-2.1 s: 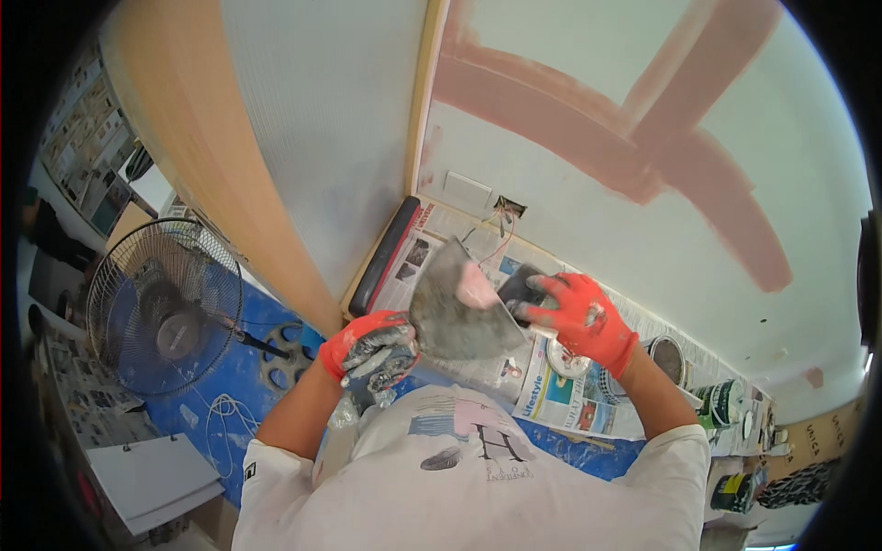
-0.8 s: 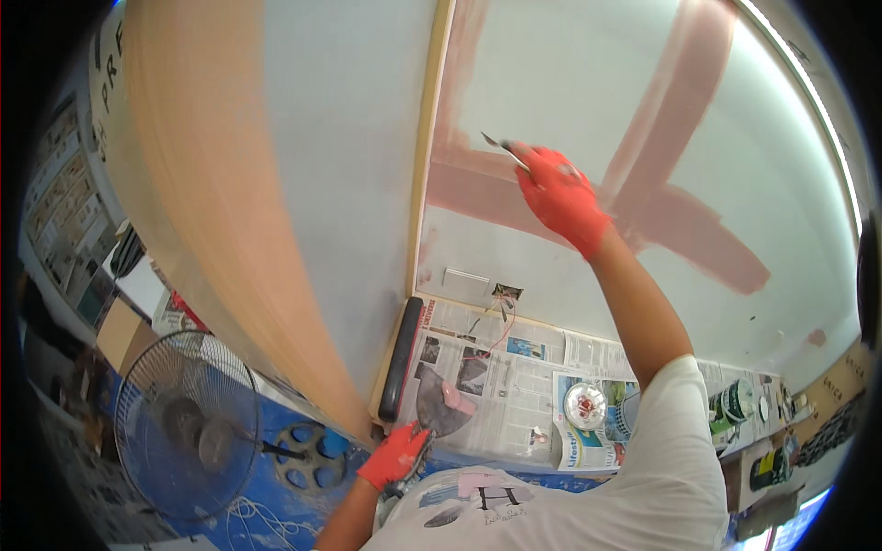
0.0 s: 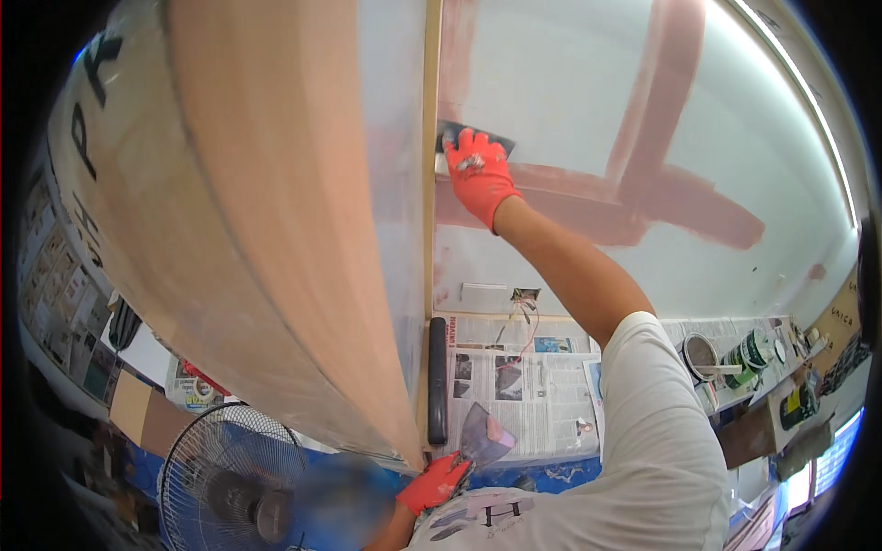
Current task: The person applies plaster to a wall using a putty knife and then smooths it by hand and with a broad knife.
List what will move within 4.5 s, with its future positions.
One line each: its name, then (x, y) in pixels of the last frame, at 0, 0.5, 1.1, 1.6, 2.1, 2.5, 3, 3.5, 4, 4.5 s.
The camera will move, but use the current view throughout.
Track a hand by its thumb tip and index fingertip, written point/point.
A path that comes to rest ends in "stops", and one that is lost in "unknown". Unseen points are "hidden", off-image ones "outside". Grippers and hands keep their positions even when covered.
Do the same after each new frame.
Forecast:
rectangular dark scraper with white grip: (469, 143) (469, 112) (464, 191) (471, 137) (468, 198) (458, 243) (487, 119) (467, 206) (463, 248) (476, 97)
right hand: (465, 167)/(456, 140) (478, 137)/(470, 114) (454, 208)/(454, 192) (468, 160)/(461, 135) (456, 214)/(454, 202) (450, 265)/(447, 255) (481, 142)/(479, 120) (451, 220)/(450, 205) (449, 262)/(449, 253) (486, 118)/(471, 93)

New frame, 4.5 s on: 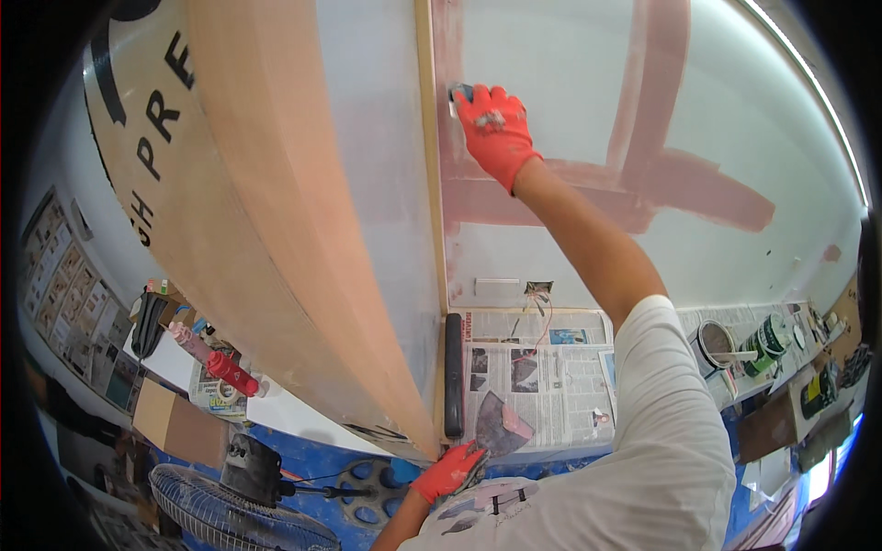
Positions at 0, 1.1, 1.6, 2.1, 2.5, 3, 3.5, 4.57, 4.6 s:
wide rounded metal putty knife: (498, 428) (496, 424) (554, 413) (612, 377) (542, 369) (511, 413) (463, 454) (455, 451) (455, 451)
rectangular dark scraper with white grip: (467, 99) (480, 278) (586, 376) (627, 373) (621, 337) (563, 364) (482, 300) (462, 284) (463, 284)
left hand: (469, 469)/(484, 450) (477, 463)/(479, 443) (519, 432)/(530, 442) (594, 405)/(602, 407) (541, 409)/(534, 394) (491, 445)/(488, 424) (456, 483)/(450, 469) (451, 484)/(443, 469) (451, 485)/(443, 471)
right hand: (479, 118)/(463, 96) (478, 280)/(473, 270) (603, 395)/(588, 382) (649, 391)/(635, 379) (639, 334)/(622, 340) (586, 357)/(565, 360) (474, 304)/(465, 302) (449, 277)/(445, 280) (448, 276)/(444, 280)

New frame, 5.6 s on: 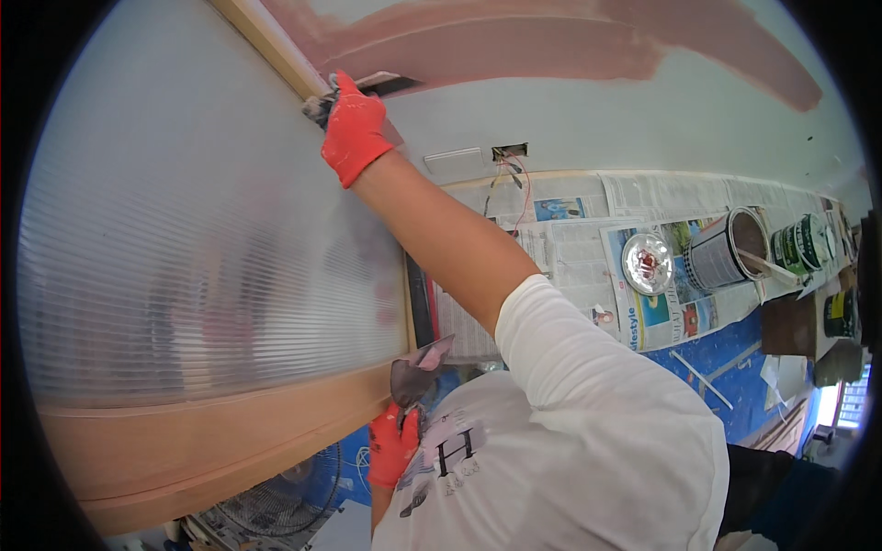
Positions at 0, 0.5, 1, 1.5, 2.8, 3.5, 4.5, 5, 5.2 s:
rectangular dark scraper with white grip: (375, 87) (425, 173) (414, 171) (404, 160) (424, 173) (406, 173) (355, 84) (323, 18) (500, 75)
right hand: (348, 81)/(341, 91) (406, 176)/(399, 182) (394, 173)/(392, 178) (384, 152)/(381, 162) (401, 188)/(401, 191) (385, 171)/(384, 172) (314, 79)/(312, 82) (267, 33)/(267, 35) (491, 138)/(472, 106)

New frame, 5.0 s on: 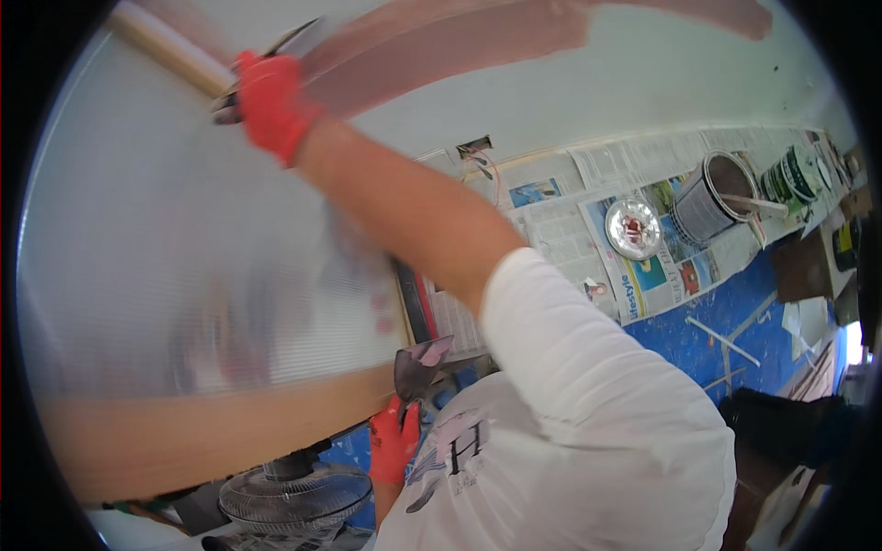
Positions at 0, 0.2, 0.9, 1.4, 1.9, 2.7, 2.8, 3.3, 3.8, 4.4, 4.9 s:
wide rounded metal putty knife: (418, 369) (427, 358) (489, 344) (388, 402) (343, 443) (303, 433) (303, 431) (306, 416) (303, 405) (518, 261) (520, 256)
rectangular dark scraper with white grip: (281, 48) (439, 66) (546, 287) (409, 178) (391, 178) (344, 129) (330, 125) (272, 72) (416, 223) (544, 240) (579, 223)
left hand: (414, 412)/(408, 400) (424, 402)/(416, 384) (448, 389)/(466, 366) (387, 446)/(386, 418) (343, 476)/(334, 450) (313, 475)/(316, 457) (319, 473)/(319, 454) (320, 459)/(325, 445) (322, 447)/(335, 439) (520, 307)/(510, 278) (511, 310)/(502, 279)
right hand: (234, 70)/(235, 72) (443, 126)/(419, 100) (589, 288)/(543, 280) (390, 192)/(386, 196) (367, 178)/(368, 184) (307, 131)/(323, 129) (292, 126)/(313, 124) (237, 82)/(237, 90) (424, 259)/(411, 252) (562, 250)/(544, 236) (608, 211)/(577, 208)

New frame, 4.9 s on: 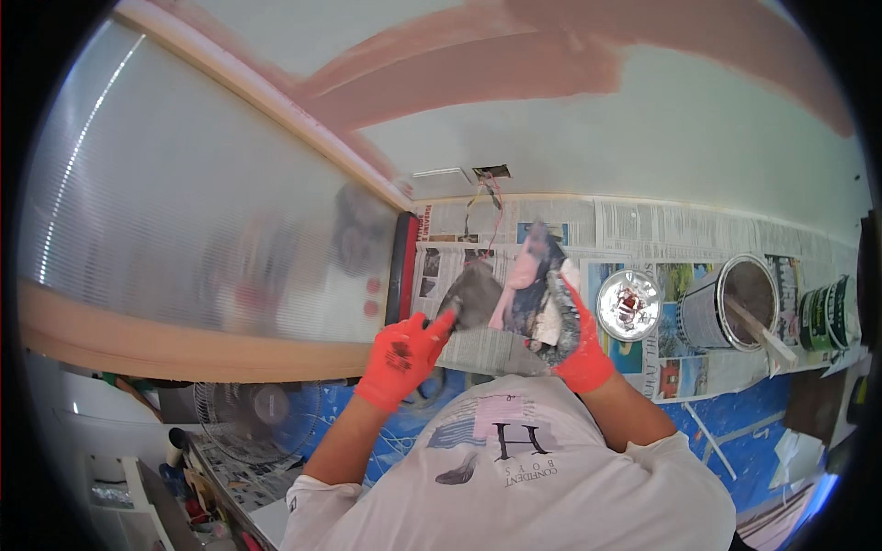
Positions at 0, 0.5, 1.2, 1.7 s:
wide rounded metal putty knife: (470, 298) (425, 308) (303, 225) (280, 224)
rectangular dark scraper with white grip: (535, 287) (452, 335) (424, 190) (327, 255)
left hand: (443, 342)/(444, 313) (378, 337)/(402, 346) (309, 298)/(325, 282) (290, 290)/(304, 264)
right hand: (571, 283)/(539, 270) (494, 370)/(448, 356) (427, 224)/(429, 196) (323, 267)/(334, 224)

